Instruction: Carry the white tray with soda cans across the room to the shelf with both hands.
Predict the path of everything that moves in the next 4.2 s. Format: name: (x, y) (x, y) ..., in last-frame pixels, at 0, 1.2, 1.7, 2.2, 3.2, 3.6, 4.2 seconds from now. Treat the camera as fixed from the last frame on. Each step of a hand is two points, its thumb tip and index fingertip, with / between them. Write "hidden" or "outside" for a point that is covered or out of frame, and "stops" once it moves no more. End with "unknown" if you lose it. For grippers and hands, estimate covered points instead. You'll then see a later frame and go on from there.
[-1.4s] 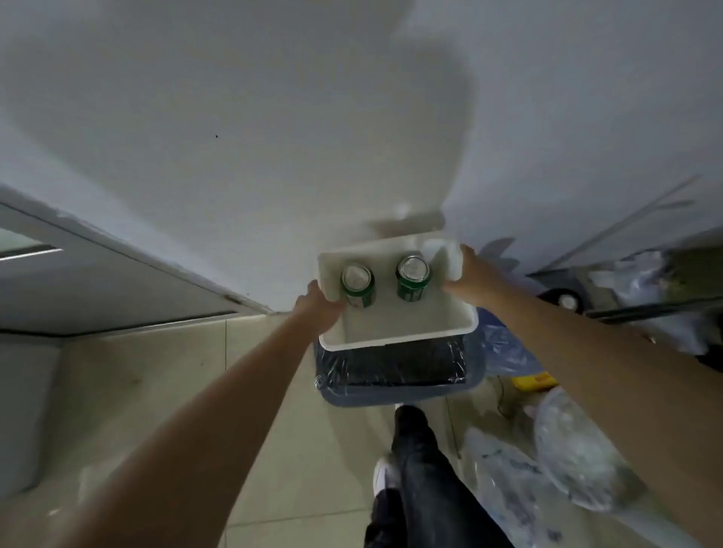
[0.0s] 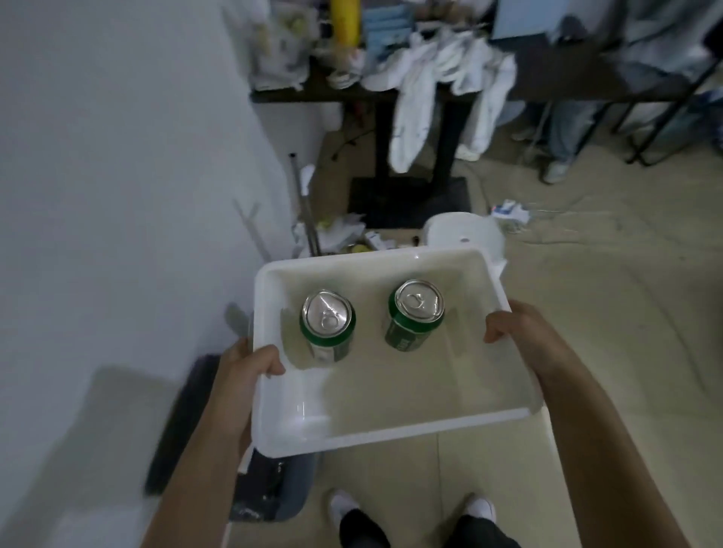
white plastic tray: (390, 350) outside outside outside outside outside outside
right hand: (485, 337)/(477, 332) outside outside outside outside outside outside

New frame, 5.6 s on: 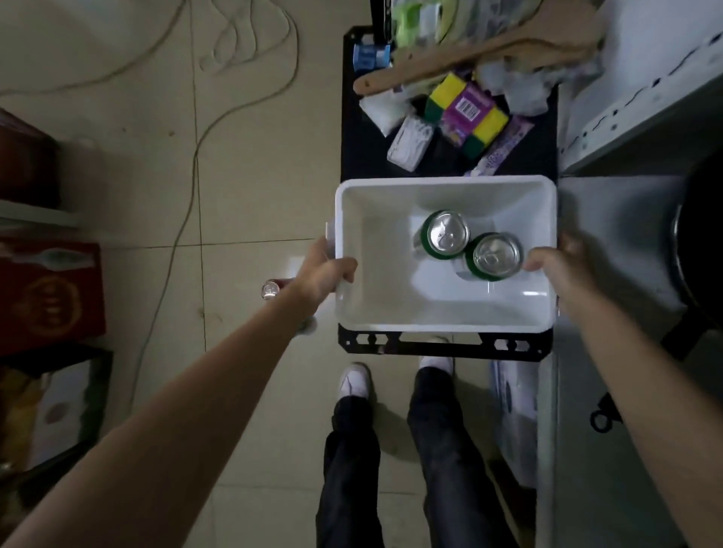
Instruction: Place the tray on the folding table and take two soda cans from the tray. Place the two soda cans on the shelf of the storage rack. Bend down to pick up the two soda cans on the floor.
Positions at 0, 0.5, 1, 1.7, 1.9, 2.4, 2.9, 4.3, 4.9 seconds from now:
white plastic tray: (445, 254) (449, 272) (443, 274) stops
green soda can: (443, 235) (443, 235) (470, 262) (447, 296) (529, 471) hidden hidden hidden hidden
green soda can: (490, 256) (490, 256) (502, 291) (523, 348) hidden hidden hidden hidden hidden
left hand: (346, 275)/(351, 253) (369, 285)/(361, 276) (445, 284)/(469, 226) (417, 309)/(447, 242) (438, 366)/(531, 251) unknown
right hand: (524, 266)/(517, 236) (521, 270)/(523, 265) (471, 302)/(488, 254) (480, 341)/(492, 279) (537, 448)/(590, 325) unknown

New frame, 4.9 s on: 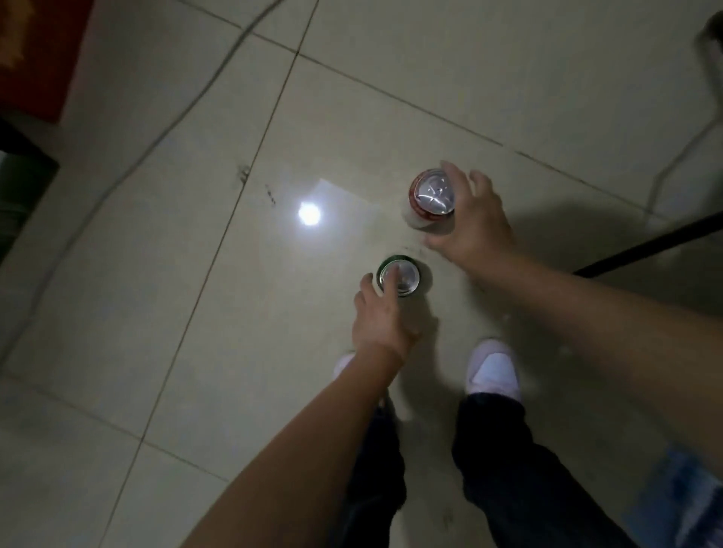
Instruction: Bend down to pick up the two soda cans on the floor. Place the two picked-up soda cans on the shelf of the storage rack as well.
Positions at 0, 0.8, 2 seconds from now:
red soda can: (430, 198) outside hidden

